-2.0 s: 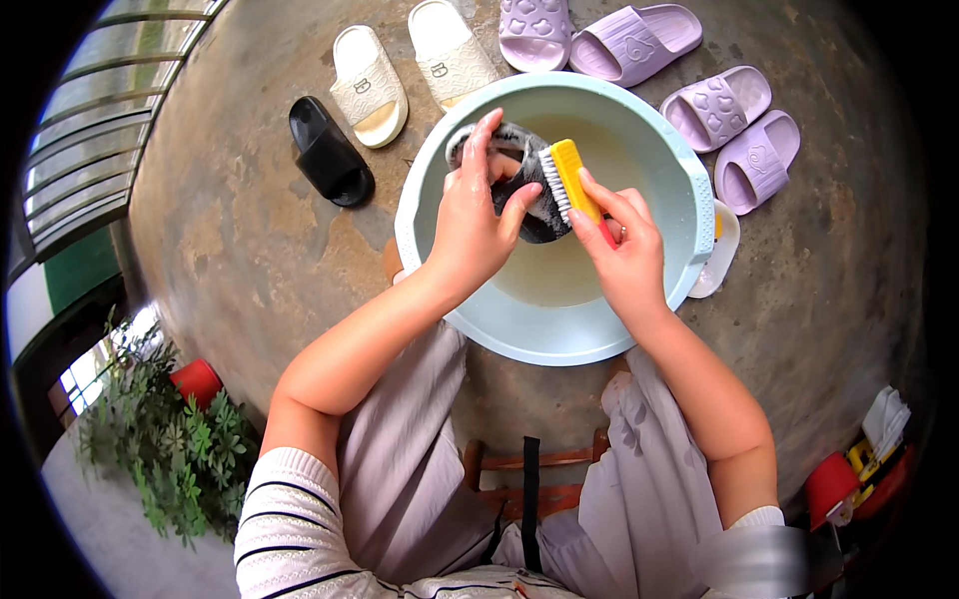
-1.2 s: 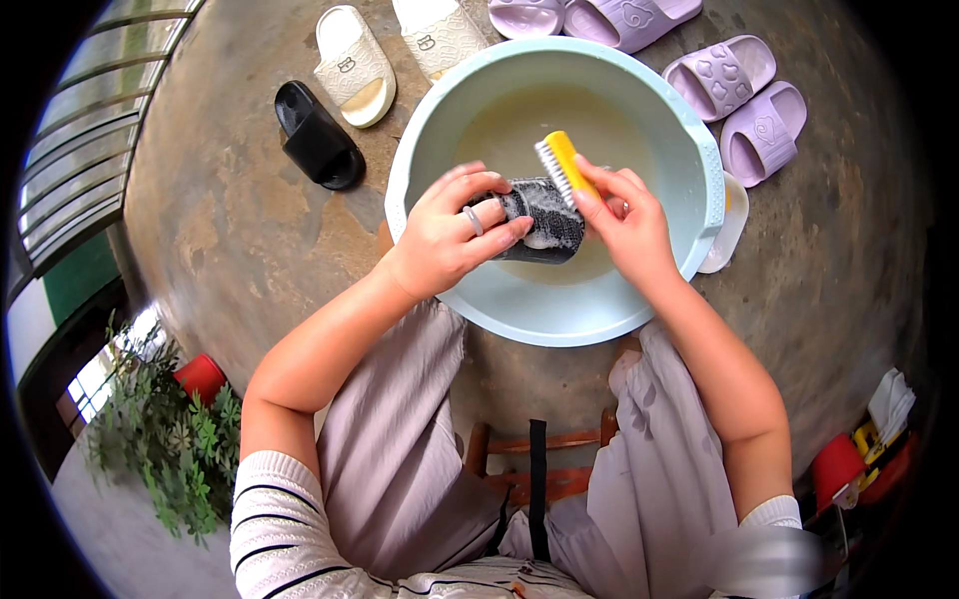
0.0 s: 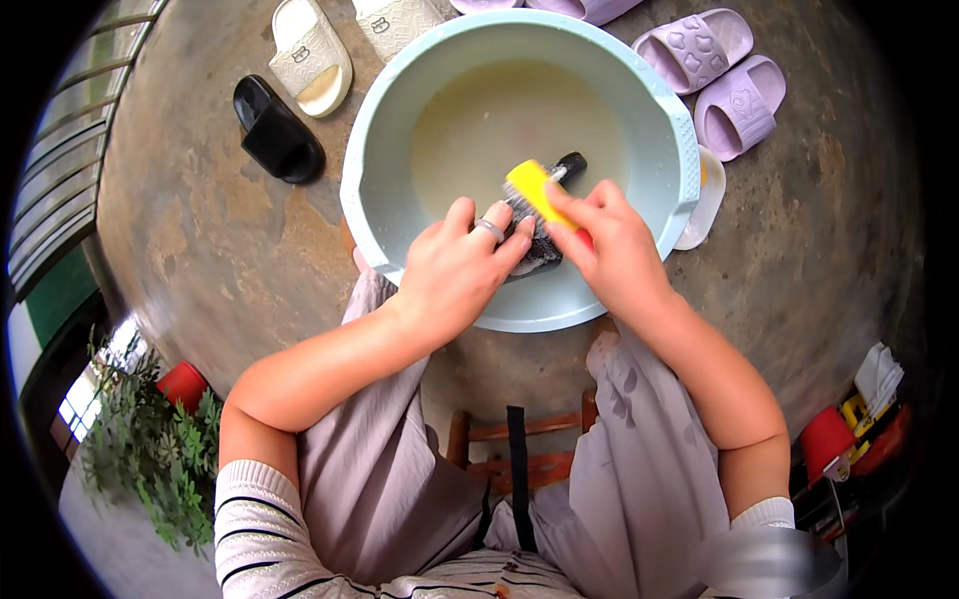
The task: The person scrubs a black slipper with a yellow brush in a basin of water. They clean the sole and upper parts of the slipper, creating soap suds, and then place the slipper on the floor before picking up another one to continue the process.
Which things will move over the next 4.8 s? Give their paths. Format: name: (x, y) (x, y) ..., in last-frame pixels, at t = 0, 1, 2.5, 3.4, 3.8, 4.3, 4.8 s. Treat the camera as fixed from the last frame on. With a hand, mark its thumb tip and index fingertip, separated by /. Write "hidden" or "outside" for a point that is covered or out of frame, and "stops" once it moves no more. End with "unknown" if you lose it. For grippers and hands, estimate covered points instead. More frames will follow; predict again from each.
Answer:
black slipper: (536, 228) (513, 227) (497, 179) (491, 171) (484, 188) (503, 155) (531, 156)
yellow scrub brush with red handle: (544, 199) (579, 152) (534, 133) (540, 151) (562, 155) (555, 231) (586, 240)
left hand: (490, 254)/(529, 226) (457, 257)/(501, 227) (445, 187)/(459, 137) (457, 187)/(465, 143) (452, 197)/(464, 157) (484, 184)/(451, 135) (527, 206)/(475, 145)
right hand: (555, 228)/(549, 188) (580, 178)/(588, 143) (541, 169)/(540, 124) (543, 187)/(542, 143) (551, 220)/(543, 167) (592, 292)/(559, 214) (639, 302)/(616, 261)

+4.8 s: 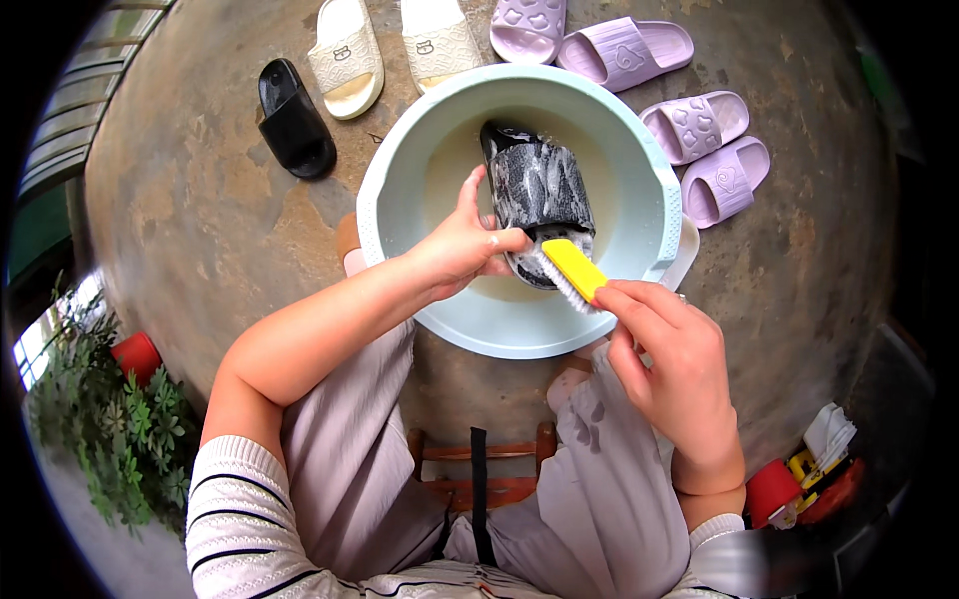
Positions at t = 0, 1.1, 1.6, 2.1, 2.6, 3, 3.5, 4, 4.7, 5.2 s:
black slipper: (535, 198) (519, 162) (506, 166) (512, 187) (513, 170) (507, 178) (521, 177) (481, 145) (470, 183) (448, 123)
yellow scrub brush with red handle: (581, 279) (546, 179) (531, 205) (524, 222) (533, 203) (519, 222) (543, 220) (615, 211) (522, 207) (475, 160)
left hand: (526, 242)/(483, 178) (549, 236)/(494, 134) (537, 240)/(485, 149) (530, 254)/(488, 185) (534, 248)/(487, 165) (530, 247)/(483, 181) (537, 249)/(507, 168) (502, 207)/(423, 88) (425, 220)/(507, 148) (412, 179)/(426, 99)
right hand: (618, 337)/(606, 299) (538, 182)/(540, 165) (537, 224)/(539, 201) (522, 244)/(533, 218) (519, 222)/(525, 192) (526, 253)/(533, 223) (549, 248)/(556, 214) (651, 254)/(652, 225) (552, 203)/(531, 194) (504, 185)/(494, 148)

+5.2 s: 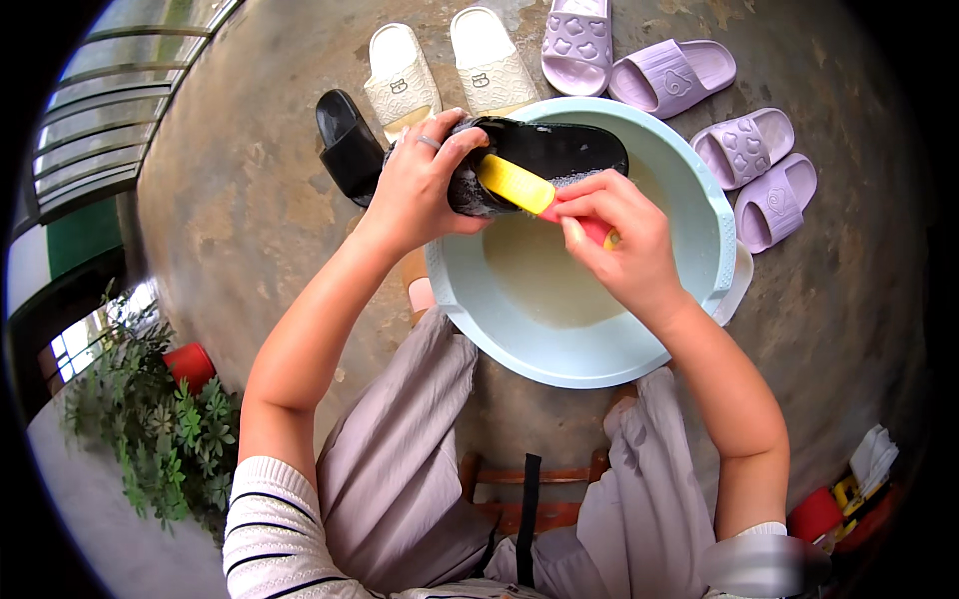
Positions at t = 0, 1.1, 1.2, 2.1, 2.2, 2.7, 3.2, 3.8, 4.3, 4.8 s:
yellow scrub brush with red handle: (539, 196) (555, 164) (608, 142) (592, 190) (639, 151) (566, 167) (544, 184) (582, 182) (536, 171) (614, 135)
left hand: (476, 212)/(488, 134) (486, 198)/(498, 119) (488, 199)/(500, 120) (494, 204)/(498, 123) (497, 203)/(498, 121) (492, 199)/(473, 146) (501, 210)/(503, 162) (503, 212)/(507, 160) (501, 204)/(502, 153) (507, 200)/(496, 142)
right hand: (567, 220)/(557, 185) (563, 209)/(557, 165) (591, 189)/(589, 146) (606, 231)/(599, 196) (622, 202)/(622, 165) (587, 208)/(574, 173) (540, 194)/(523, 174) (605, 187)/(589, 169) (540, 181)/(530, 169) (620, 159)/(605, 132)

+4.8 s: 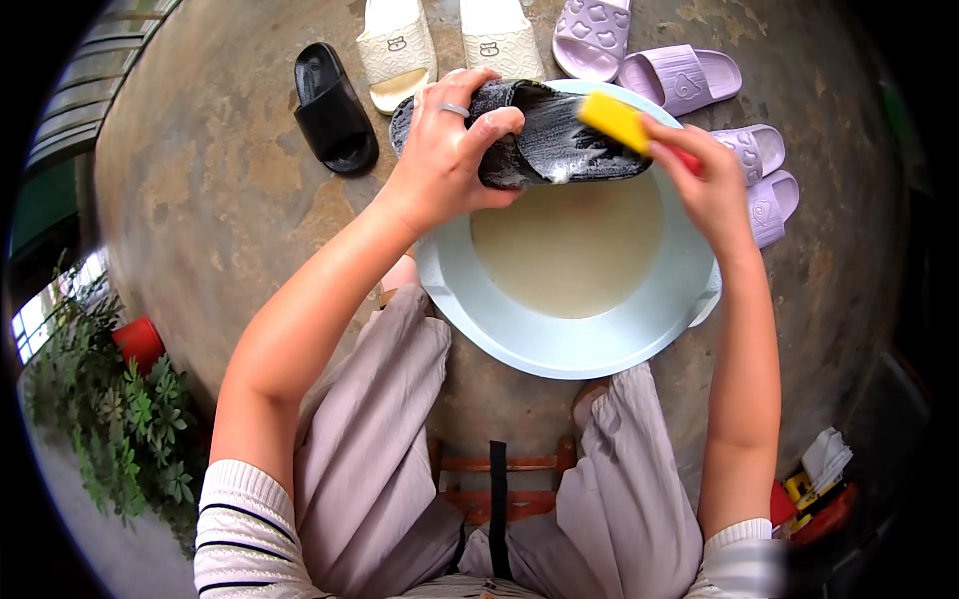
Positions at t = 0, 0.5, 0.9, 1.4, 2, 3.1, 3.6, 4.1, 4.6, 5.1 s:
black slipper: (521, 133) (529, 137) (526, 139) (555, 167) (559, 186) (568, 198) (561, 166) (546, 166) (566, 181) (555, 191)
yellow scrub brush with red handle: (629, 129) (578, 186) (635, 139) (638, 215) (642, 198) (647, 195) (642, 191) (590, 198) (610, 178) (584, 208)
left hand: (505, 180)/(513, 117) (507, 182)/(517, 127) (511, 187)/(528, 138) (524, 228)/(562, 130) (509, 206)/(531, 139) (549, 278)/(538, 217) (503, 215)/(509, 184) (515, 220)/(526, 190) (566, 201)/(538, 190) (529, 194)/(530, 169)
right hand: (631, 153)/(621, 124) (605, 215)/(609, 181) (626, 177)/(632, 147) (610, 216)/(603, 197) (654, 227)/(664, 192) (630, 236)/(646, 199) (625, 229)/(640, 193) (604, 229)/(617, 190) (617, 209)/(626, 171) (593, 247)/(599, 211)

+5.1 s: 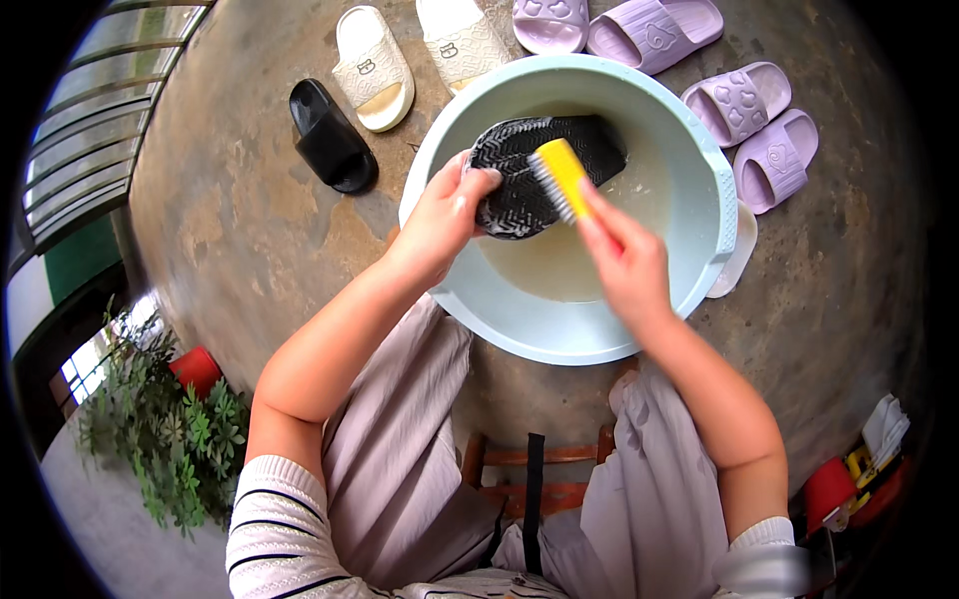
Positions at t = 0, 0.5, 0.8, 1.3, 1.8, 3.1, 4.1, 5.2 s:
black slipper: (532, 172) (542, 174) (539, 171) (544, 157) (548, 159) (555, 255) (493, 259) (494, 268)
yellow scrub brush with red handle: (566, 184) (548, 177) (533, 211) (564, 207) (571, 225) (575, 277) (523, 239) (502, 246)
left hand: (502, 181)/(506, 156) (525, 238)/(512, 172) (518, 236)/(513, 174) (540, 226)/(484, 109) (558, 229)/(501, 103) (500, 327)/(519, 326) (473, 320)/(464, 325) (463, 342)/(463, 340)
right hand: (583, 223)/(583, 184) (573, 216)/(562, 168) (557, 246)/(545, 201) (580, 242)/(574, 193) (587, 249)/(578, 203) (583, 308)/(575, 266) (536, 287)/(522, 254) (519, 284)/(500, 258)

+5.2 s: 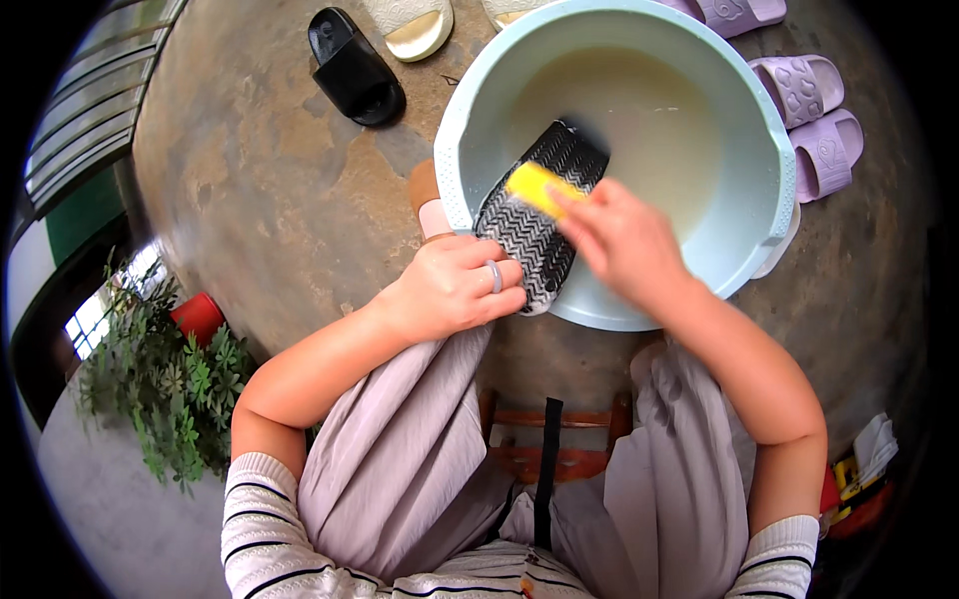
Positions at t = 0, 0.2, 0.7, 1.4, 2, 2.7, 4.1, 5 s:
black slipper: (539, 216) (539, 212) (537, 213) (552, 230) (575, 233) (579, 222) (585, 240) (575, 216)
yellow scrub brush with red handle: (548, 193) (534, 213) (566, 250) (542, 215) (535, 252) (551, 239) (600, 207) (607, 248)
left hand: (498, 295)/(499, 293) (500, 299)/(496, 297) (500, 290)/(498, 291) (488, 284)/(491, 285) (492, 306)/(499, 305) (512, 306)/(509, 311) (518, 304)/(526, 298) (527, 287)/(546, 270)
right hand: (564, 236)/(545, 205) (565, 248)/(540, 218) (585, 270)/(563, 240) (558, 250)/(544, 213) (558, 301)/(546, 261) (573, 285)/(558, 247) (603, 251)/(600, 222) (624, 281)/(617, 243)

